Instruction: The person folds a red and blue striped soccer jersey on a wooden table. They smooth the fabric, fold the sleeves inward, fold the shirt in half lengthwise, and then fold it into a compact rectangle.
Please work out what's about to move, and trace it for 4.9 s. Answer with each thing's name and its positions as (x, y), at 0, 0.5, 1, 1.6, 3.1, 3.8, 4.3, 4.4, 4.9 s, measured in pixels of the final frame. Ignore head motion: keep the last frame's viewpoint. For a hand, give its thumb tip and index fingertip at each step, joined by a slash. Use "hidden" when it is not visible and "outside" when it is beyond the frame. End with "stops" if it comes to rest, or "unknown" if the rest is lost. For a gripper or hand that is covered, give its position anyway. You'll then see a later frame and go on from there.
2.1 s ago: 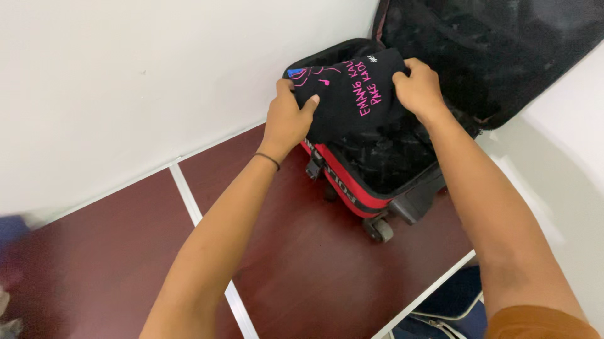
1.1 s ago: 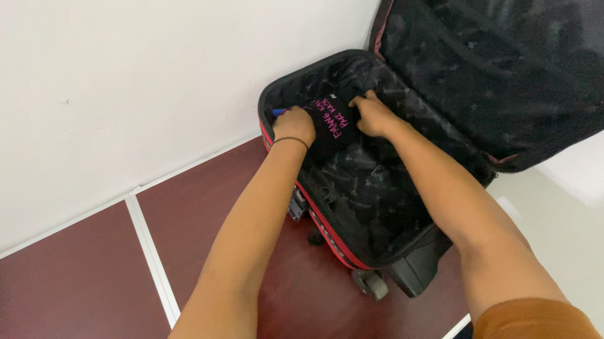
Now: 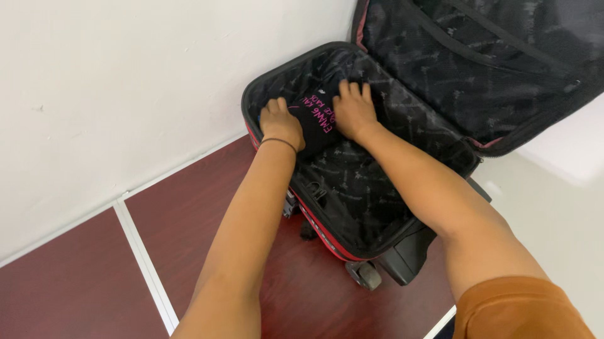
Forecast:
folded black T-shirt with pink lettering: (316, 119) (311, 113) (307, 114) (307, 115) (309, 145) stops
left hand: (295, 140)/(286, 126) (303, 148)/(279, 117) (296, 149)/(290, 110) (311, 151)/(294, 126) (180, 190)/(169, 178) (40, 301)/(23, 273) outside outside outside
right hand: (340, 112)/(340, 101) (321, 113)/(327, 88) (312, 120)/(309, 96) (319, 124)/(318, 98) (240, 178)/(241, 135) (111, 284)/(100, 241) outside outside outside

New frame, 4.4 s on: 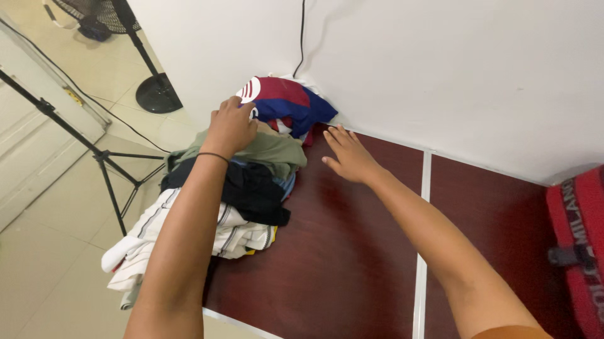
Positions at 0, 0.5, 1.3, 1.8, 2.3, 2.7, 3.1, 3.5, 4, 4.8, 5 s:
red and blue striped soccer jersey: (281, 104) (251, 107) (249, 85) (282, 86) (344, 140) (385, 173) (384, 178) (383, 181) (382, 191) (381, 204) (387, 184)
left hand: (255, 124)/(253, 108) (225, 117)/(212, 100) (222, 73)/(217, 68) (257, 72)/(246, 65) (366, 118)/(351, 123) (397, 173)/(383, 152) (368, 190)/(366, 170) (349, 171)/(347, 171) (366, 179)/(357, 164) (360, 192)/(355, 182) (356, 170)/(351, 152)
right hand: (324, 160)/(327, 132) (275, 127)/(274, 93) (273, 102)/(276, 93) (317, 99)/(324, 83) (409, 143)/(406, 140) (431, 195)/(442, 174) (461, 202)/(459, 192) (473, 207)/(467, 192) (463, 214)/(465, 205) (465, 197)/(467, 190) (497, 175)/(493, 151)

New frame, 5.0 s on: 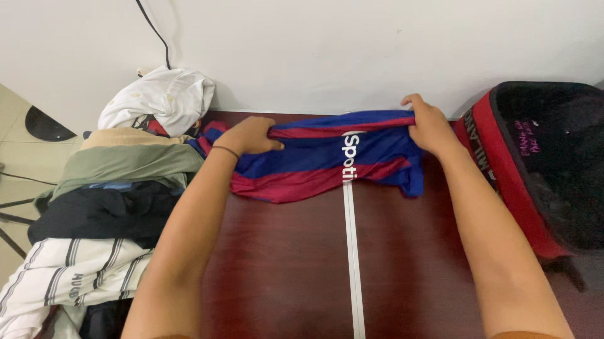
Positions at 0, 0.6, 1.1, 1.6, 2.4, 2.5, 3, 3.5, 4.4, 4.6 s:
red and blue striped soccer jersey: (316, 155) (321, 170) (322, 146) (322, 152) (328, 171) (328, 173) (325, 183) (330, 186) (334, 216) (336, 232)
left hand: (282, 148)/(274, 131) (255, 174)/(260, 164) (261, 135)/(261, 133) (270, 176)/(261, 163) (245, 201)/(242, 203) (251, 203)/(246, 207) (265, 149)/(260, 138) (272, 126)/(264, 122) (303, 168)/(291, 153) (306, 185)/(294, 165)
right hand: (413, 122)/(405, 100) (380, 197)/(378, 175) (376, 176)/(377, 155) (383, 189)/(387, 162) (402, 217)/(403, 193) (405, 228)/(404, 211) (370, 208)/(375, 204) (341, 171)/(343, 156) (346, 219)/(360, 190) (345, 230)/(362, 201)

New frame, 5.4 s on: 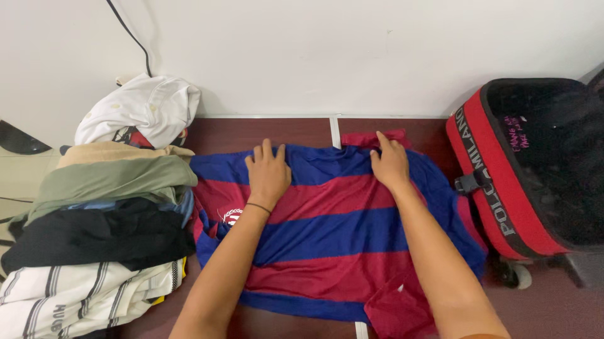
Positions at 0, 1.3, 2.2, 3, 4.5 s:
red and blue striped soccer jersey: (335, 231) (325, 208) (319, 199) (319, 196) (323, 191)
left hand: (288, 165)/(283, 146) (307, 164)/(307, 146) (287, 162)/(274, 156) (302, 169)/(299, 145) (297, 182)/(278, 160)
right hand: (373, 152)/(379, 134) (345, 189)/(370, 170) (357, 185)/(364, 169) (358, 195)/(356, 169) (366, 163)/(358, 144)

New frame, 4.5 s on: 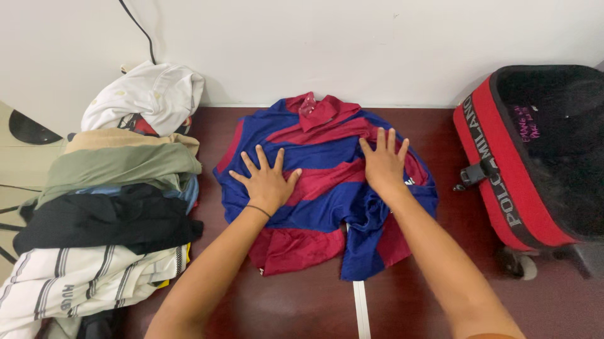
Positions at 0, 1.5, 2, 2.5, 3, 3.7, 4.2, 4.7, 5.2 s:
red and blue striped soccer jersey: (326, 184) (327, 209) (319, 202) (321, 221) (321, 261) (319, 256) (324, 250) (328, 242) (321, 240)
left hand: (299, 174)/(281, 151) (297, 163)/(286, 160) (276, 134)/(262, 118) (281, 169)/(267, 152) (283, 211)/(265, 187) (283, 163)/(276, 156) (301, 168)/(291, 159) (314, 165)/(312, 161) (313, 164)/(309, 160)
right hand: (370, 156)/(363, 136) (380, 167)/(395, 162) (349, 144)/(353, 130) (354, 173)/(360, 153) (358, 226)/(382, 193) (401, 188)/(404, 178) (403, 176)/(406, 163) (442, 164)/(432, 158) (397, 162)/(403, 157)

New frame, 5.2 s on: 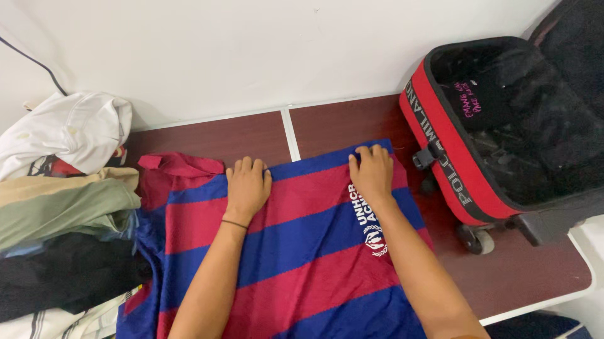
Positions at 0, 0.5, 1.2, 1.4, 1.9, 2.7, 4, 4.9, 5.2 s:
red and blue striped soccer jersey: (288, 250) (290, 254) (287, 250) (287, 245) (293, 239) (293, 233) (286, 238) (285, 263) (270, 257)
left hand: (269, 172)/(264, 169) (261, 172)/(252, 171) (242, 186)/(223, 160) (238, 180)/(219, 153) (193, 172)/(183, 158) (203, 173)/(184, 155) (227, 199)/(204, 174) (165, 203)/(155, 192) (144, 209)/(141, 197)
right hand: (353, 157)/(359, 151) (360, 172)/(365, 155) (333, 173)/(341, 146) (341, 167)/(346, 141) (338, 154)/(341, 133) (341, 151)/(352, 130) (339, 166)/(347, 142) (260, 193)/(254, 176) (189, 186)/(184, 173)

